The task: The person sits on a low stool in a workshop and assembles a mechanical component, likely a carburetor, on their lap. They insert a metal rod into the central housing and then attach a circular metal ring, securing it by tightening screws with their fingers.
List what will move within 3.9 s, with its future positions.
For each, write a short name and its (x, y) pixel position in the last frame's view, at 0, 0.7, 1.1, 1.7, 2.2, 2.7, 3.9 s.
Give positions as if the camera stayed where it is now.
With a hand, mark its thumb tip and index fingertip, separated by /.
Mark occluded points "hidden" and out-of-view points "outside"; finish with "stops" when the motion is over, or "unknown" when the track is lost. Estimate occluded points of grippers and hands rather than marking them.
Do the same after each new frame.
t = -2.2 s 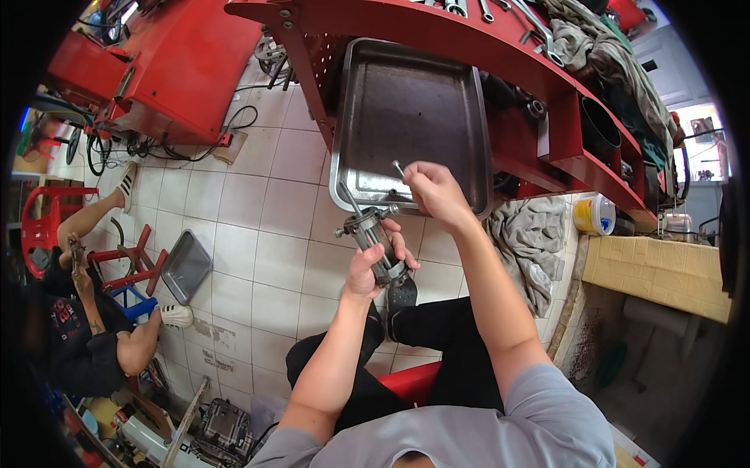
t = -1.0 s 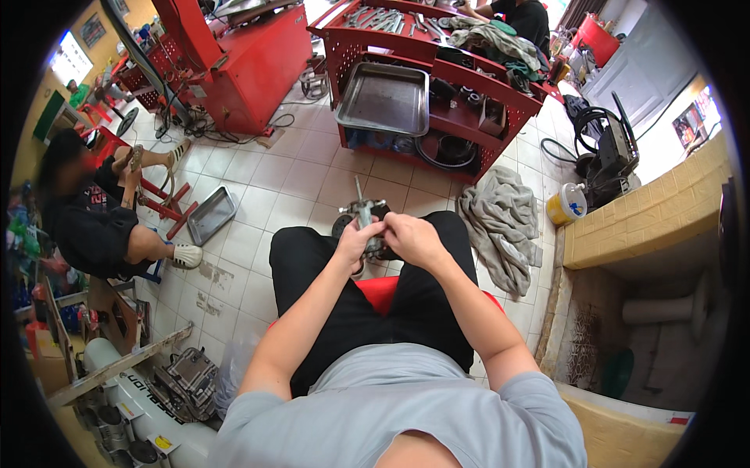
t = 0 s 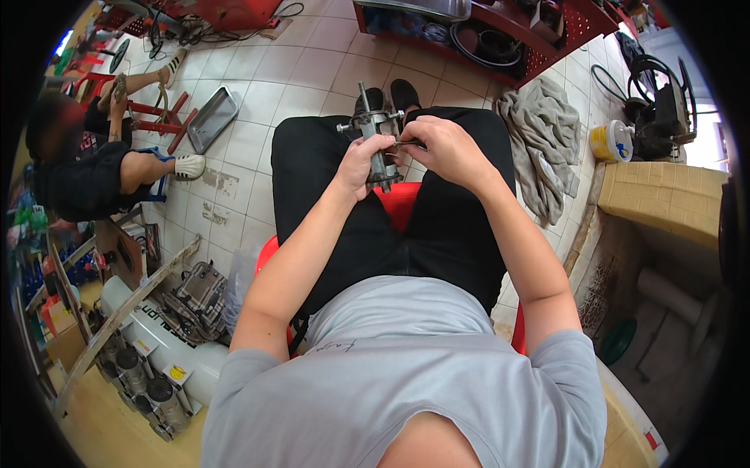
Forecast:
left hand: (389, 138)/(391, 138) (393, 143)/(392, 131) (383, 136)/(380, 127) (388, 139)/(386, 127) stops
right hand: (409, 147)/(409, 140) (412, 142)/(408, 132) (422, 109)/(413, 116) (398, 131)/(399, 129) (395, 138)/(394, 136) (392, 146)/(394, 137) (388, 164)/(398, 141)

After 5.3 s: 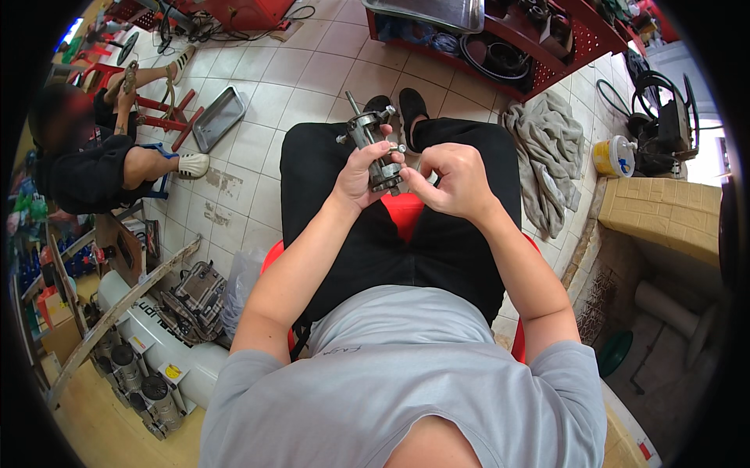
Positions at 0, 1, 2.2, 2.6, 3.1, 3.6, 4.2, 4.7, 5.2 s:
metal puller assembly with central rod: (374, 150) (379, 151) (387, 162) (382, 160) stops
left hand: (383, 144)/(388, 130) (383, 140)/(392, 132) (394, 142)/(403, 147) (390, 140)/(397, 141) (391, 141)/(395, 138) (396, 146)/(398, 142) (389, 142)/(391, 137) stops
right hand: (408, 174)/(422, 173) (417, 144)/(417, 135) (416, 146)/(414, 135) (416, 155)/(422, 136) (422, 150)/(425, 139) (419, 145)/(425, 137) (416, 159)/(419, 148) (421, 152)/(424, 148) (420, 145)/(421, 137)

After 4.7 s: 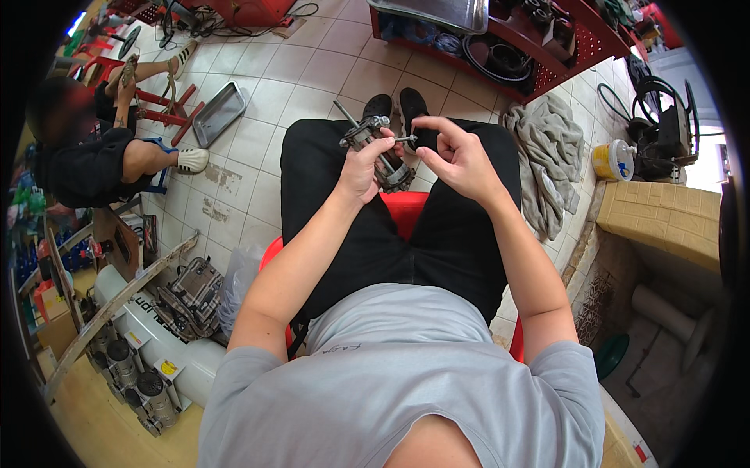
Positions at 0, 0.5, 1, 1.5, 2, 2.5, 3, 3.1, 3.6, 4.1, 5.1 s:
small silver bolt: (405, 139) (407, 141) (406, 141) (409, 144) (410, 142) (412, 146) (414, 144) (412, 147) (421, 141) stops
left hand: (388, 139)/(389, 134) (390, 140)/(390, 136) (391, 140)/(390, 136) (394, 142)/(394, 138) (394, 142)/(394, 137) (395, 144)/(397, 138) (395, 151)/(401, 129) (393, 149)/(401, 124) (395, 153)/(405, 126) (394, 154)/(405, 127) (398, 159)/(413, 131)
right hand: (423, 151)/(426, 147) (422, 144)/(423, 135) (425, 145)/(425, 142) (422, 148)/(423, 145) (422, 144)/(420, 146) (422, 145)/(424, 152) (425, 142)/(428, 148) (425, 144)/(428, 150) (432, 141)/(435, 149) (427, 142)/(430, 149) (434, 140)/(433, 145)

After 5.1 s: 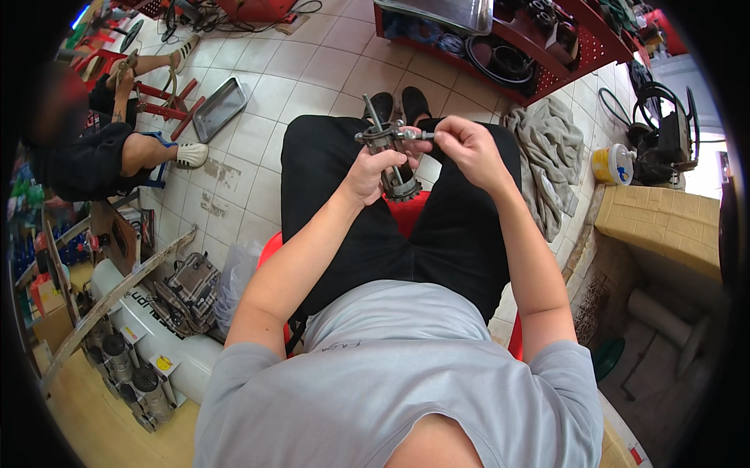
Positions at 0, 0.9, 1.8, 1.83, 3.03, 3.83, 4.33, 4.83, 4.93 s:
metal puller assembly with central rod: (390, 157) (390, 157) (393, 159) (394, 160) (392, 159) (409, 174) stops
small silver bolt: (425, 136) (428, 141) (432, 128) (433, 128) (426, 147) (411, 155) (414, 149) (407, 149) (406, 149)
left hand: (401, 157)/(416, 130) (401, 158)/(414, 127) (403, 159)/(416, 131) (404, 160)/(417, 132) (412, 150)/(413, 149) (411, 173)/(402, 164) (406, 142)/(403, 157) (392, 133)/(403, 168) (390, 134)/(403, 166)
right hand: (438, 138)/(436, 144) (443, 139)/(442, 144) (444, 136)/(445, 142) (445, 135)/(446, 141) (438, 147)/(440, 149) (424, 155)/(426, 151) (421, 149)/(423, 146) (416, 150)/(417, 146) (414, 151)/(417, 148)

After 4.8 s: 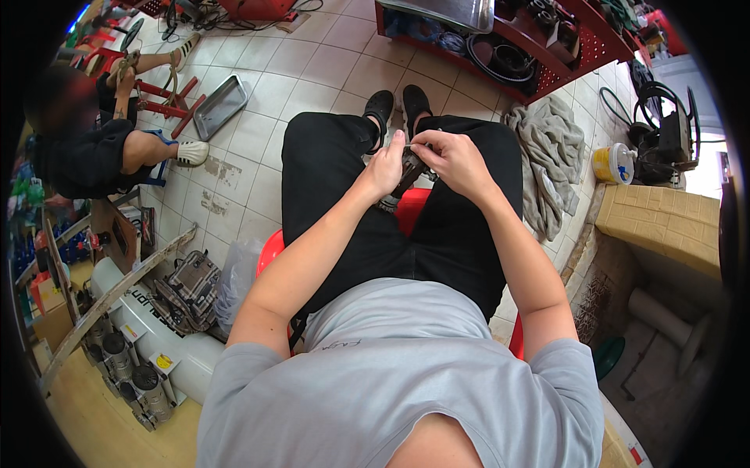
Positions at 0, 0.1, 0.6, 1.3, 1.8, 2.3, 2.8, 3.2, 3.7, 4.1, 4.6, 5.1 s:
metal puller assembly with central rod: (410, 171) (410, 171) (406, 159) (416, 140) (423, 135) (419, 130) (415, 130) (395, 129) (398, 133) stops
small silver bolt: (408, 146) (407, 146) (397, 145) (401, 129) (394, 150) (395, 143) (396, 137) (375, 131) (379, 133) hidden hidden hidden
left hand: (393, 131)/(404, 166) (391, 131)/(404, 163) (385, 129)/(400, 149) (395, 128)/(407, 125) (418, 147)/(414, 138) (404, 141)/(408, 131) (415, 140)/(410, 139) (394, 124)/(392, 130) (400, 126)/(398, 132) (400, 129)/(400, 138) (398, 128)/(402, 141) (395, 126)/(395, 137)
right hand: (417, 147)/(418, 143) (415, 148)/(418, 145) (418, 160)/(423, 155) (427, 145)/(432, 137) (432, 139)/(437, 131) (435, 139)/(436, 127) (442, 133)/(442, 115) (437, 126)/(437, 113) (427, 130)/(427, 122) (415, 141)/(420, 130) (408, 145)/(411, 137) (414, 152)/(418, 150)

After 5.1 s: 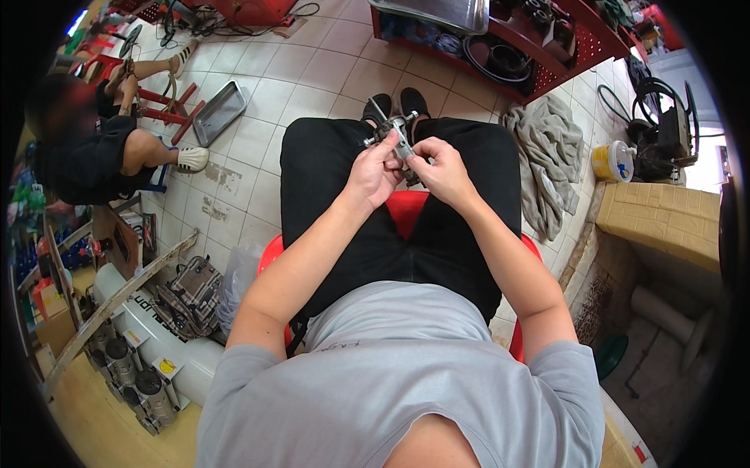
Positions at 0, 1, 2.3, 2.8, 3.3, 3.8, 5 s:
metal puller assembly with central rod: (397, 140) (403, 129) (403, 127) (403, 127) (400, 126) (406, 122) (397, 120)
left hand: (392, 129)/(392, 141) (391, 131)/(395, 133) (398, 126)/(399, 119) (403, 124)/(400, 122) (391, 110)/(389, 123) (402, 122)/(409, 128) (392, 113)/(399, 121)
right hand: (411, 155)/(416, 153) (411, 146)/(410, 150) (404, 151)/(410, 151) (405, 153)/(409, 152) (402, 153)/(407, 149) (404, 157)/(411, 155) (419, 139)/(426, 133)

